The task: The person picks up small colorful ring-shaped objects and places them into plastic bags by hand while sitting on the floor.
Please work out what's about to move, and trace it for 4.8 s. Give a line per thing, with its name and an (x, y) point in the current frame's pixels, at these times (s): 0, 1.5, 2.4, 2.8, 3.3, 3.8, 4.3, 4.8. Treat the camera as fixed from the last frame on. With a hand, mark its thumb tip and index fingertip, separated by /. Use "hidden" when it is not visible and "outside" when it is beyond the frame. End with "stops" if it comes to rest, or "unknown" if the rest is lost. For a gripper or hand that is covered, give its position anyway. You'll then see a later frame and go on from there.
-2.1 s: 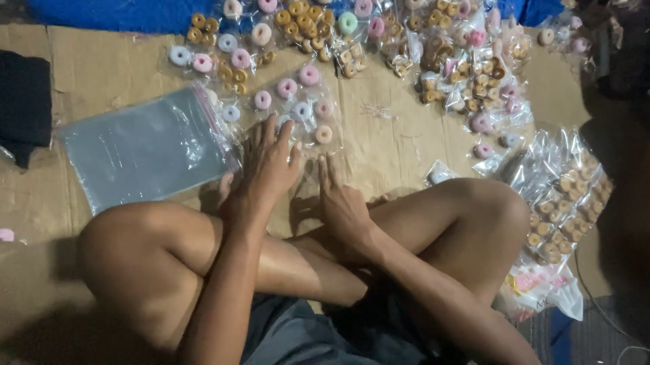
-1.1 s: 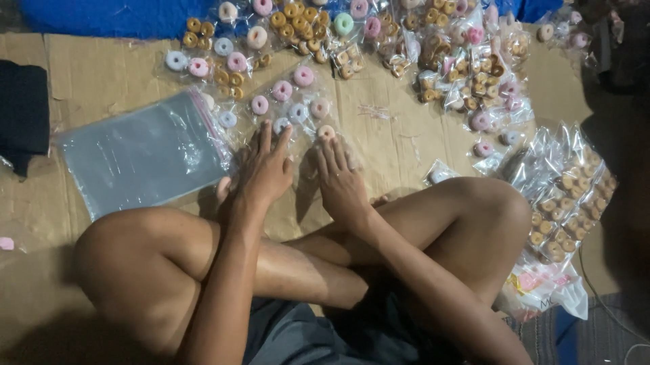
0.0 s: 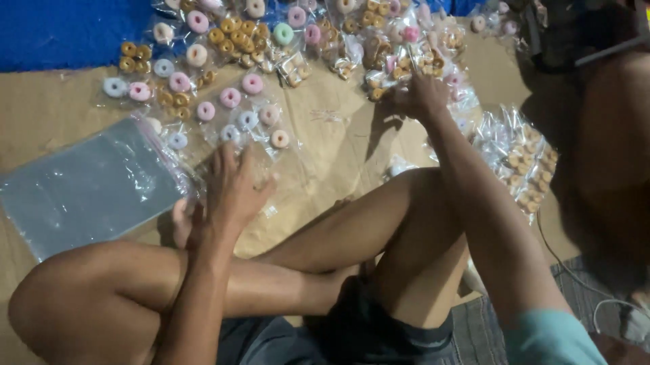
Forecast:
peach ring in clear wrapper: hidden (282, 161) (260, 156) (259, 152) (267, 148) (265, 146) (266, 146) (268, 142)
left hand: (271, 180)/(251, 146) (253, 166)/(248, 166) (236, 167)/(235, 140) (235, 167)/(234, 141) (235, 169)/(234, 141) (237, 170)/(236, 139) (237, 168)/(234, 141) (139, 89)/(134, 77)
right hand: (391, 96)/(410, 92) (279, 177)/(290, 150) (291, 193)/(266, 151) (281, 187)/(248, 155) (284, 195)/(252, 160) (278, 183)/(246, 149) (282, 187)/(256, 152) (308, 196)/(305, 185)

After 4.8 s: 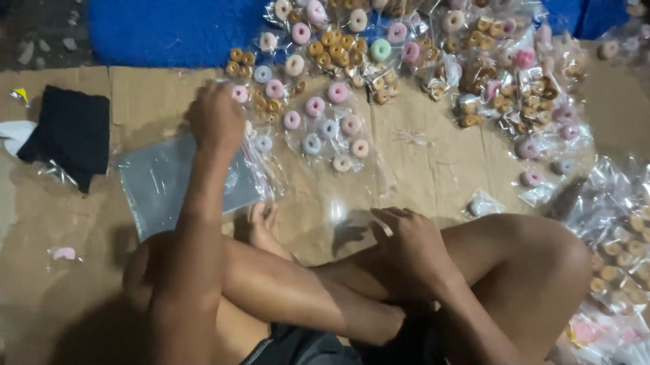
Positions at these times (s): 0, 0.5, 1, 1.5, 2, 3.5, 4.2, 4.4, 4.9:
light pink ring in clear wrapper: (239, 94) (242, 81) (376, 195) (364, 205) (347, 186) (308, 174) hidden hidden hidden
left hand: (233, 103)/(231, 93) (242, 101)/(234, 91) (363, 210)/(354, 180) (345, 197)/(343, 188) (343, 200)/(342, 202) (310, 180)/(286, 158) (313, 177)/(311, 154) (322, 187)/(314, 162) (336, 173)/(334, 150)
right hand: (374, 226)/(372, 213) (365, 208)/(365, 196) (383, 186)/(382, 186) (380, 204)/(375, 194) (350, 187)/(346, 178) (335, 221)/(320, 182) (353, 215)/(330, 171) (357, 212)/(341, 165) (354, 217)/(352, 174)

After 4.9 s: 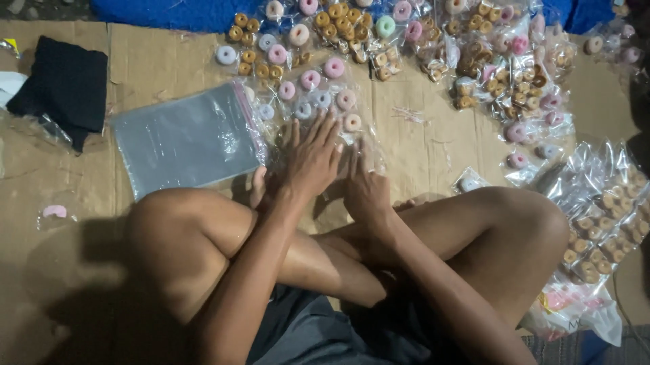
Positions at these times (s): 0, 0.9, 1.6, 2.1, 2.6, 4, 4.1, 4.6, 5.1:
mint green ring in clear wrapper: (385, 26) hidden hidden (352, 162) (358, 144) stops
pale blue ring in clear wrapper: hidden hidden hidden hidden (446, 45) (448, 37) (444, 33) (368, 175) (349, 169)
left hand: (340, 144)/(339, 121) (334, 142)/(330, 129) (330, 175)/(327, 169) (332, 165)/(326, 167) (330, 166)/(324, 168) (351, 170)/(344, 132) (348, 166)/(339, 129) (336, 173)/(331, 153) (334, 164)/(329, 164)
right hand: (354, 191)/(355, 147) (414, 23)/(412, 36) (363, 179)/(363, 177) (363, 175)/(363, 178) (368, 192)/(351, 156) (434, 81)/(430, 50) (430, 74)/(436, 36) (385, 191)/(365, 180) (367, 190)/(355, 163)

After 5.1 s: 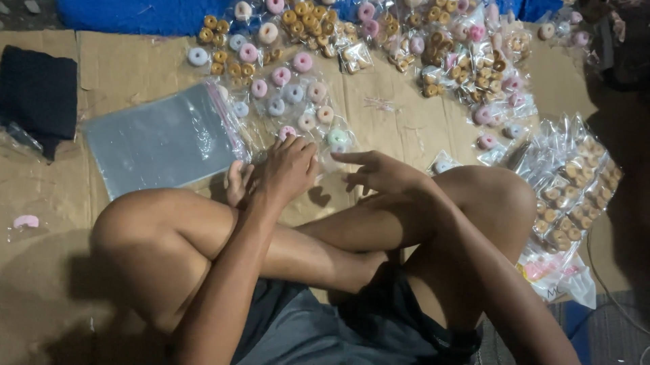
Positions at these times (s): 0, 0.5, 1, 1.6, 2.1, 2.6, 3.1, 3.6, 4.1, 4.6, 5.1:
pale blue ring in clear wrapper: (328, 159) (316, 152) (315, 152) (314, 156) (317, 143) stops
pink ring in clear wrapper: (370, 28) (370, 28) (370, 28) (370, 28) (370, 28) (370, 28) (373, 20) (353, 142) (331, 153) (299, 146) (297, 158)
left hand: (314, 158)/(309, 159) (311, 170)/(303, 160) (308, 166)/(302, 166) (307, 166)/(301, 167) (306, 166)/(301, 168) (311, 164)/(298, 162) (308, 172)/(311, 157) (312, 159)/(310, 159) (311, 163)/(307, 163) (284, 146)/(280, 138) (287, 162)/(281, 145)
right hand: (348, 180)/(334, 156) (333, 188)/(334, 182) (340, 187)/(335, 176) (328, 191)/(320, 154) (324, 195)/(315, 157) (351, 173)/(349, 165) (371, 21)/outside (369, 148)/(360, 126) (337, 155)/(344, 153) (314, 157)/(313, 152) (319, 179)/(314, 158)

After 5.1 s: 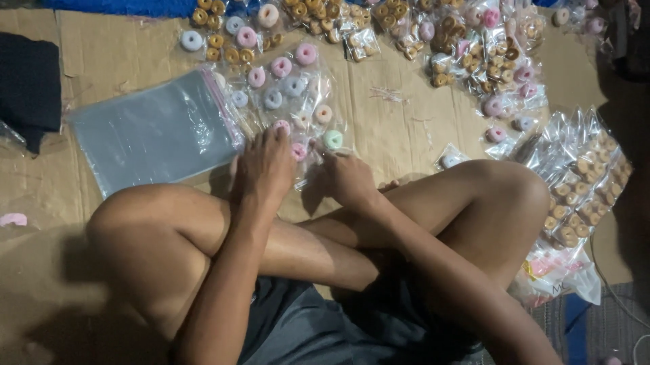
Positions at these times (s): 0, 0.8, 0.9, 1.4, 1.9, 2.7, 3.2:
pink ring in clear wrapper: (298, 151) (298, 147) (298, 147) (298, 145) (309, 147) (324, 151) hidden
left hand: (287, 154)/(281, 135) (306, 165)/(307, 141) (308, 167)/(306, 145) (299, 166)/(293, 150) (320, 166)/(311, 153) (324, 149)/(310, 116) (314, 149)/(289, 114)
right hand: (321, 174)/(316, 151) (332, 149)/(332, 152) (335, 149)/(331, 145) (329, 184)/(316, 170) (332, 190)/(333, 176) (341, 185)/(339, 147) (358, 147)/(368, 126)

